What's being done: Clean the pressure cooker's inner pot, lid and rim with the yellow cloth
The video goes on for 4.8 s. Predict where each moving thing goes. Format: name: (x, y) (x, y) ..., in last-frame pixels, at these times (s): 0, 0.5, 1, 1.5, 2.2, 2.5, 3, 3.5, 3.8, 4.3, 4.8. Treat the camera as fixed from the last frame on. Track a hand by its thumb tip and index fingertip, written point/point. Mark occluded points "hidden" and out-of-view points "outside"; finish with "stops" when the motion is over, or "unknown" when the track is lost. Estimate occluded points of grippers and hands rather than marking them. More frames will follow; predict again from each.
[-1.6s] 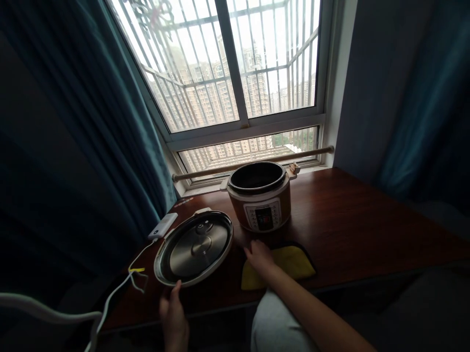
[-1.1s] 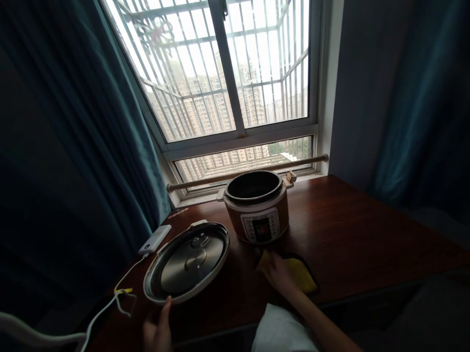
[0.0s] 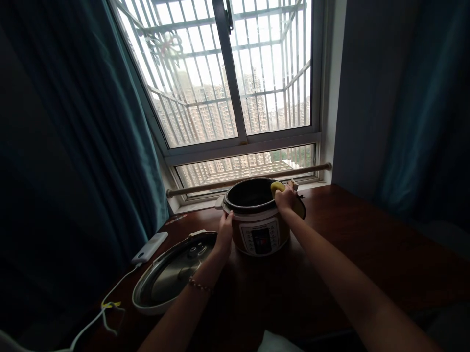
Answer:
yellow cloth with black trim: (289, 196) (284, 189) (285, 198) (284, 198) (280, 177) (278, 167) (329, 230) (315, 263) (311, 264) (309, 261) (303, 253)
copper-coloured inner pot with black lining: (253, 196) (253, 196) (253, 196) (250, 187) (249, 182) (245, 172) (264, 265) (269, 284) (266, 277) (264, 271) (264, 261)
left hand: (233, 211)/(235, 207) (237, 198)/(239, 196) (229, 182)/(228, 184) (231, 185)/(230, 186) (226, 171)/(225, 172) unknown
right hand: (280, 192)/(283, 187) (277, 184)/(278, 182) (273, 183)/(276, 178) (272, 184)/(277, 180) unknown

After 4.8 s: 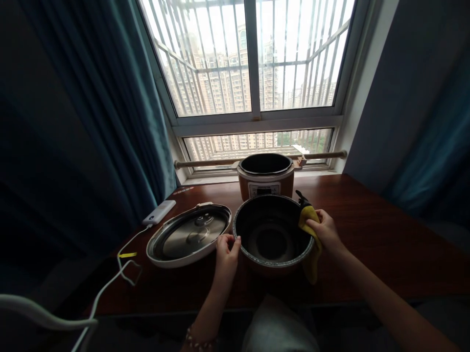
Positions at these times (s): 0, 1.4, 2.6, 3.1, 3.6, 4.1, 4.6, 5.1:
yellow cloth with black trim: (311, 233) (340, 216) (307, 249) (302, 236) (270, 211) (279, 210) (308, 256) (281, 289)
right hand: (306, 221)/(311, 216) (343, 197)/(336, 205) (280, 260)/(289, 279) (297, 244)/(305, 243) (276, 213)/(275, 219) (285, 213)/(283, 217) (294, 245)/(310, 253) (271, 271)/(269, 279)

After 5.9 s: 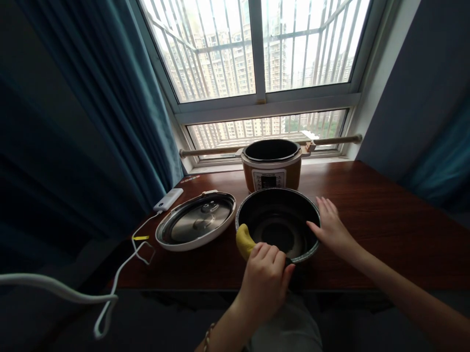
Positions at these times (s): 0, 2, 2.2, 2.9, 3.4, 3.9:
yellow cloth with black trim: (248, 244) (245, 224) (247, 238) (253, 239) (265, 192) (246, 207)
left hand: (290, 266)/(286, 269) (258, 242)/(268, 251) (279, 256)/(295, 267) (256, 251)/(267, 262) (271, 209)/(275, 211) (255, 226)/(253, 228)
right hand: (310, 220)/(313, 200) (316, 225)/(309, 208) stops

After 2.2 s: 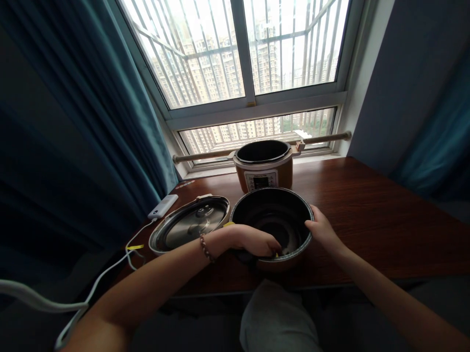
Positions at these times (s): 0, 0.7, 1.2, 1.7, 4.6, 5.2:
yellow cloth with black trim: (239, 241) (245, 240) (256, 194) (237, 209) (265, 243) (265, 220)
left hand: (270, 256)/(287, 265) (250, 253)/(261, 262) (264, 210)/(268, 211) (248, 227)/(246, 230) (254, 213)/(256, 205) unknown
right hand: (306, 222)/(301, 206) (307, 223)/(301, 207) (308, 222)/(302, 207) (307, 223)/(300, 207) (287, 249)/(280, 246) (285, 254)/(283, 263)

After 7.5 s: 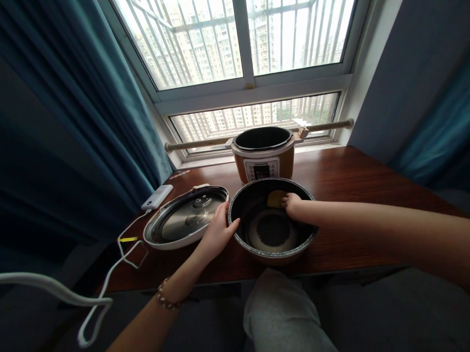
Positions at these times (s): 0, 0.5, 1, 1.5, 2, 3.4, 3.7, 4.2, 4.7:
yellow cloth with black trim: hidden (290, 174) (321, 216) (274, 269) (251, 239) (324, 227) (317, 243) (331, 253) hidden
copper-coloured inner pot with black lining: (273, 221) (274, 221) (273, 221) (276, 218) (277, 222) (277, 215) (277, 218) (274, 218) (295, 218)
left hand: (238, 217)/(233, 202) (238, 218)/(233, 203) (235, 217)/(228, 200) (264, 246)/(263, 213) (246, 240)/(250, 240) (309, 242)/(326, 243) (297, 260)/(293, 230) (294, 253)/(288, 259) (287, 243)/(294, 242)

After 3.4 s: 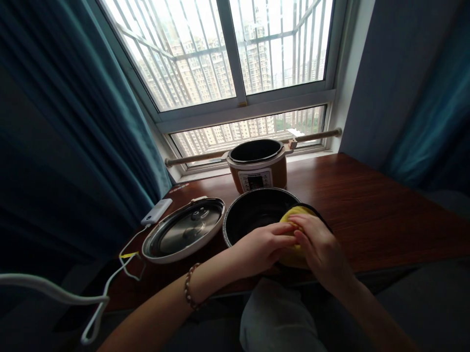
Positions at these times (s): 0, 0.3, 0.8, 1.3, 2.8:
yellow cloth with black trim: (298, 233) (299, 248) (318, 257) hidden (264, 220)
copper-coloured inner pot with black lining: (264, 224) (265, 226) (264, 227) (280, 226) (271, 226)
left hand: (292, 248)/(309, 248) (283, 266)/(281, 238) (283, 259)/(278, 266) (273, 250)/(279, 249) (252, 262)/(256, 271)
right hand: (298, 236)/(290, 226) (303, 254)/(303, 243) (320, 254)/(315, 250) unknown

